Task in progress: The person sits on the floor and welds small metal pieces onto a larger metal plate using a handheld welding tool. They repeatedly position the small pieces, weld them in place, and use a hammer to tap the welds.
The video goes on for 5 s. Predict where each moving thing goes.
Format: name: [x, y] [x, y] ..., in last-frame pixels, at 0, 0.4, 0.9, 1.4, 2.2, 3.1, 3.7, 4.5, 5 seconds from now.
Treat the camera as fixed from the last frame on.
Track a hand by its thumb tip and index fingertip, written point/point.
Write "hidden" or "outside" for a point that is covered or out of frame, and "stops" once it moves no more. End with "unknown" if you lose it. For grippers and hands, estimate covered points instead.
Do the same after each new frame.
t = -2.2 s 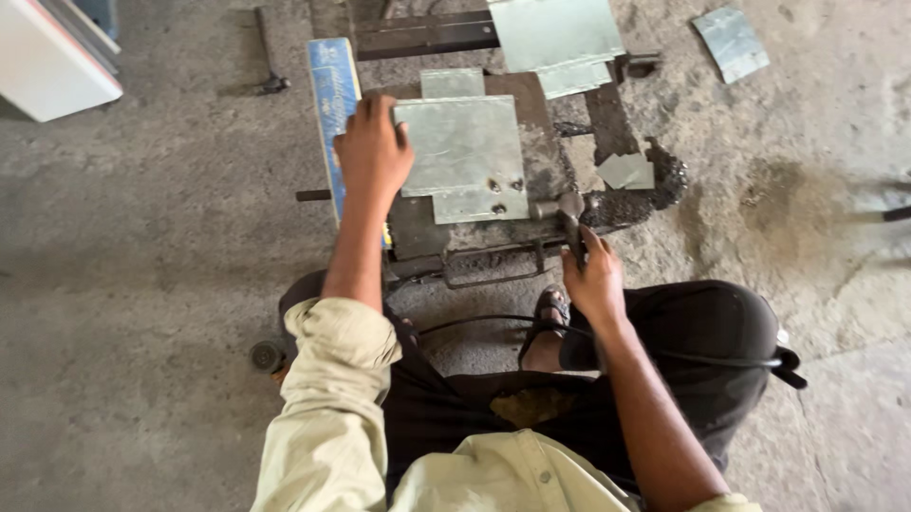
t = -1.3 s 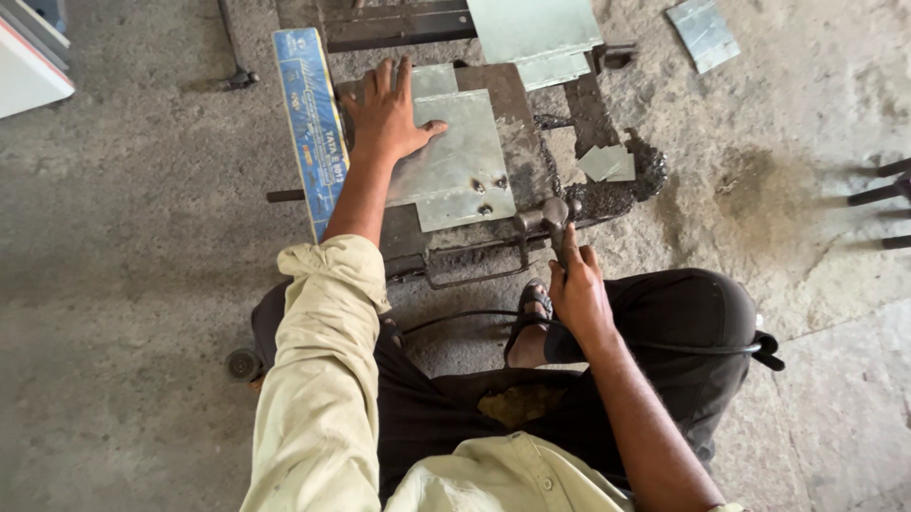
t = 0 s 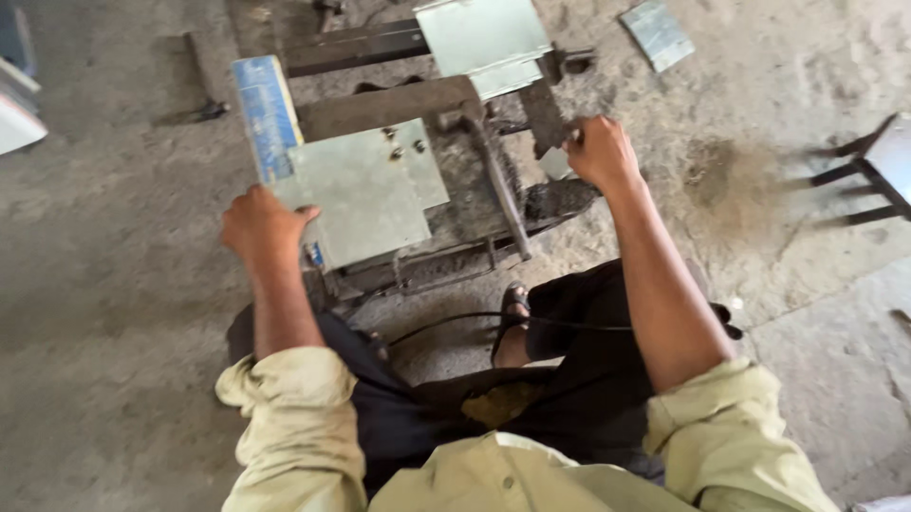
large notched metal plate: [359, 193] [360, 214] [364, 217] [364, 212] [364, 222] stops
small square metal piece: hidden hidden [561, 167] [565, 164] [534, 207] [438, 246] [437, 250] [433, 248] [435, 242]
left hand: [321, 213]/[267, 204] [374, 223]/[338, 185] [323, 231]/[247, 195] [335, 246]/[247, 211] [348, 228]/[274, 191] [411, 290]/[410, 280] [412, 292]/[412, 281] [420, 270]/[417, 264] [419, 263]/[412, 257]
right hand: [565, 145]/[566, 129] [556, 169]/[556, 155] [553, 185]/[574, 150] [559, 178]/[578, 141] [543, 186]/[550, 175] [450, 264]/[444, 233] [447, 263]/[449, 242] [444, 263]/[449, 244] [441, 258]/[441, 221]

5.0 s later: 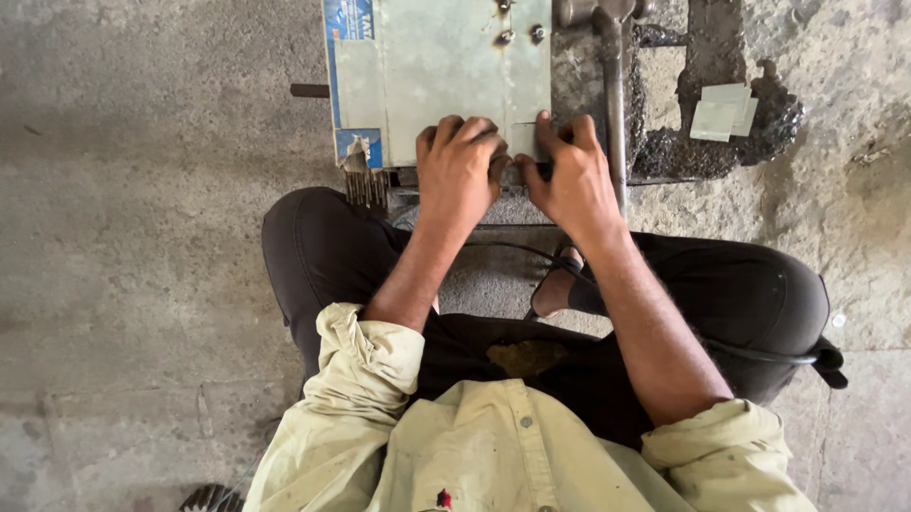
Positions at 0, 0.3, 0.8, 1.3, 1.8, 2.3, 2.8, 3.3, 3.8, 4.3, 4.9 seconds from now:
large notched metal plate: [447, 82] [444, 78] [445, 76] [441, 71] [440, 66] [441, 66] [440, 64] [442, 62] [442, 54] [435, 45] [445, 35]
black welding electrode holder: [830, 364] [830, 364] [830, 364] [830, 364] [830, 364] [830, 364] [830, 364] [830, 364] [830, 364] [803, 328] [761, 178]
left hand: [502, 159]/[496, 149] [470, 139]/[447, 95] [416, 118]/[314, 64] [412, 101]/[313, 41] [407, 92]/[312, 29] [410, 93]/[312, 31] [411, 92]/[312, 29] [411, 89]/[313, 26] [411, 81]/[314, 21] [406, 75]/[303, 12] [407, 71]/[306, 3]
right hand: [529, 162]/[546, 115] [527, 154]/[540, 119] [526, 154]/[538, 120] [520, 159]/[538, 124] [527, 151]/[539, 124] [527, 152]/[540, 121] [525, 149]/[549, 126] [519, 160]/[554, 126] [859, 354]/[811, 388] [831, 326]/[795, 301] [784, 173]/[786, 150]

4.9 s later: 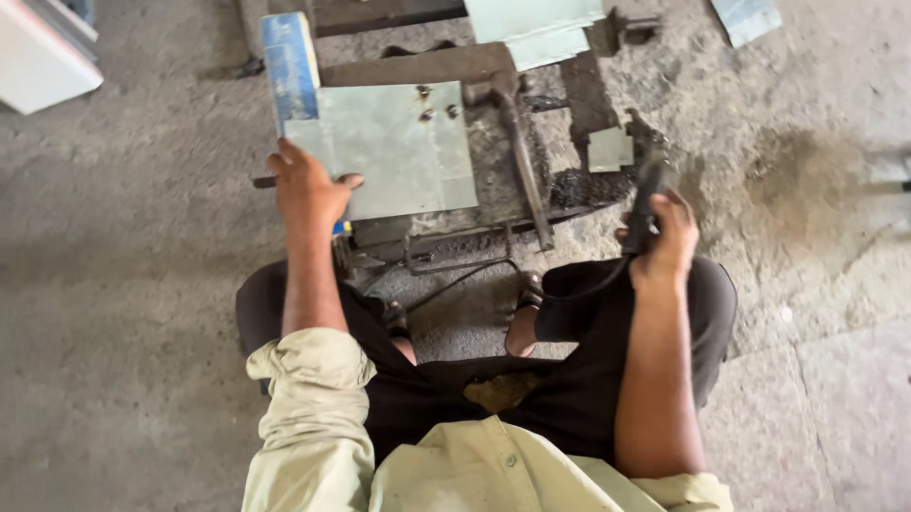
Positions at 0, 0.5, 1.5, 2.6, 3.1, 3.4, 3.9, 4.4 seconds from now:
black welding electrode holder: [646, 203] [656, 180] [652, 178] [643, 184] [602, 190] [499, 225] [461, 231] [460, 231]
right hand: [659, 196]/[658, 181] [616, 198]/[671, 174] [625, 199]/[675, 176] [617, 192]/[665, 172] [601, 215]/[648, 186] [499, 256]/[524, 217] [461, 268]/[486, 218] [462, 267]/[486, 219]

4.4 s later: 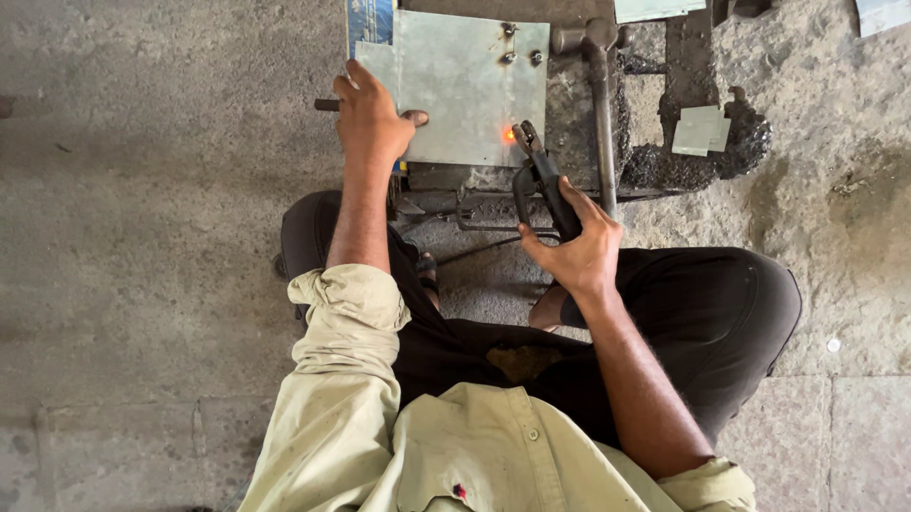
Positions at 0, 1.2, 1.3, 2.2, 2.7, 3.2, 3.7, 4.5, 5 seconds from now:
black welding electrode holder: [549, 185] [553, 194] [548, 186] [554, 211] [549, 211] [548, 212] [603, 180] [590, 179] [583, 175]
right hand: [529, 225]/[567, 178] [529, 228]/[562, 182] [529, 225]/[562, 179] [539, 250]/[570, 202] [534, 250]/[564, 203] [533, 249]/[561, 203] [599, 216]/[617, 183] [558, 220]/[605, 173] [553, 216]/[598, 167]

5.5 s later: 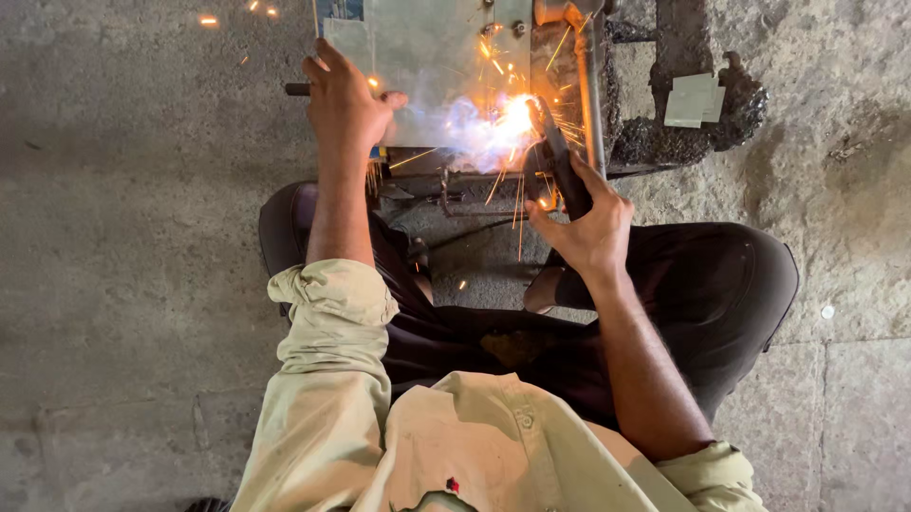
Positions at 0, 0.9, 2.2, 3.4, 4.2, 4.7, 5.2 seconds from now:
large notched metal plate: [428, 71] [430, 67] [440, 63] [436, 52] [433, 47] stops
ball-peen hammer: [588, 75] [588, 75] [588, 75] [612, 116] [667, 88] [560, 100] [534, 116]
black welding electrode holder: [562, 161] [603, 162] hidden [779, 347] stops
left hand: [399, 96]/[313, 44] [401, 96]/[314, 40] [415, 95]/[329, 42] [414, 88]/[322, 29] stops
right hand: [533, 204]/[574, 150] [605, 188]/[616, 149] [840, 252]/[833, 234] [579, 197]/[604, 158] [622, 186]/[641, 149] [561, 175]/[573, 146] [553, 183]/[568, 150]

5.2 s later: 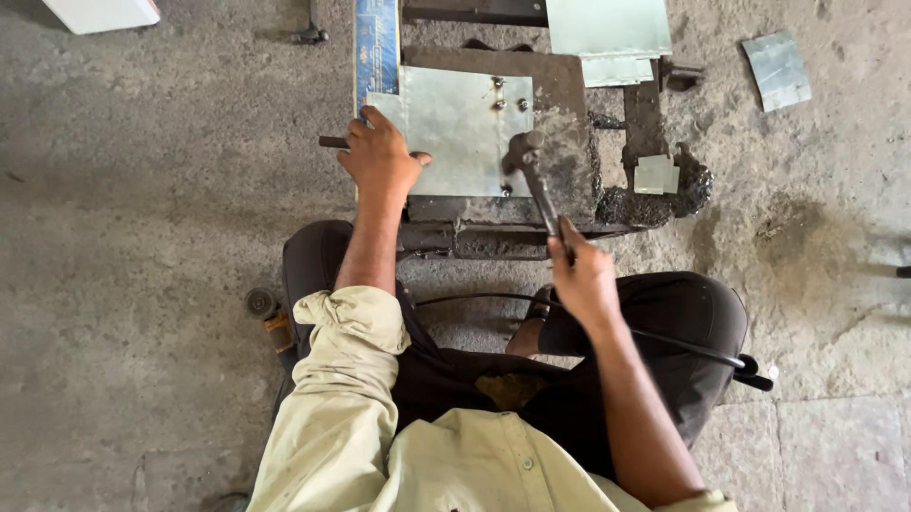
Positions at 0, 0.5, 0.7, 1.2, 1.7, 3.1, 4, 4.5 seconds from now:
large notched metal plate: [453, 131] [453, 130] [453, 127] [450, 125] [452, 131] [446, 138] [472, 135] [471, 121]
ball-peen hammer: [538, 188] [574, 188] [572, 214] [546, 212] [574, 185] [593, 165] stops
small square metal piece: [521, 185] [521, 185] [521, 185] [521, 185] [521, 185] [534, 164] [540, 99] [547, 77]
left hand: [428, 158]/[359, 107] [427, 159]/[362, 106] [427, 156]/[363, 106] [425, 153]/[357, 103] [425, 159]/[360, 109] [365, 127]/[354, 105] [454, 203]/[444, 185] [465, 192]/[445, 155]
right hand: [552, 244]/[562, 219] [578, 256]/[585, 231] [565, 268]/[580, 237] [556, 266]/[568, 241] [572, 246]/[587, 219] [626, 299]/[639, 279] [746, 387]/[732, 395] [717, 387]/[694, 393]

